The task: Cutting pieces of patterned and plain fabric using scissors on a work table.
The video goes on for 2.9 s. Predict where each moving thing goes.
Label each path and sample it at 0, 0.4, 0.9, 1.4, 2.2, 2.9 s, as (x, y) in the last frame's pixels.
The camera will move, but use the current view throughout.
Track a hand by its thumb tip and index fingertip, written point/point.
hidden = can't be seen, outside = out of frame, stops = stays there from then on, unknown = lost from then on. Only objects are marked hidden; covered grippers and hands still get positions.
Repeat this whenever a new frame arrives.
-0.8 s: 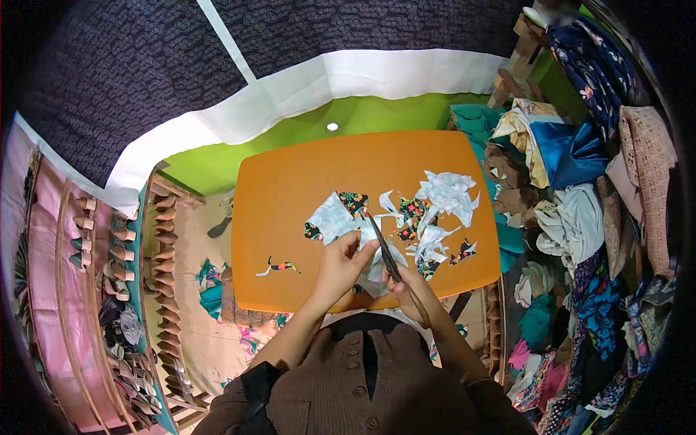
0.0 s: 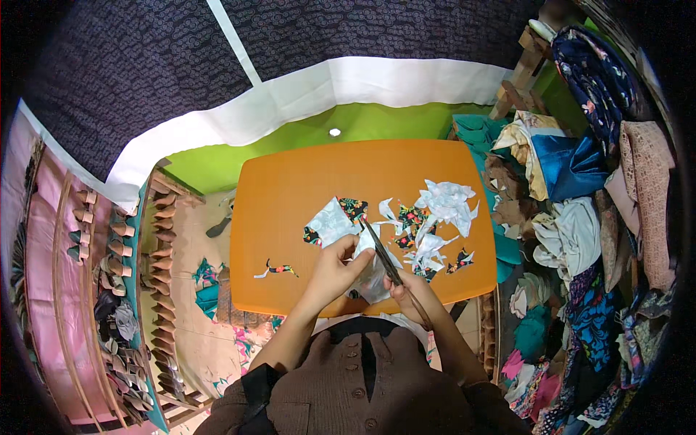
left hand: (374, 251)/(365, 258) (373, 250)/(370, 257) (372, 256)/(368, 263) (367, 264)/(359, 274) (370, 262)/(357, 272) (374, 266)/(358, 277)
right hand: (394, 286)/(389, 287) (392, 292)/(390, 287) (391, 296)/(390, 291) (382, 298)/(392, 292) (386, 290)/(393, 290) (391, 297)/(398, 294)

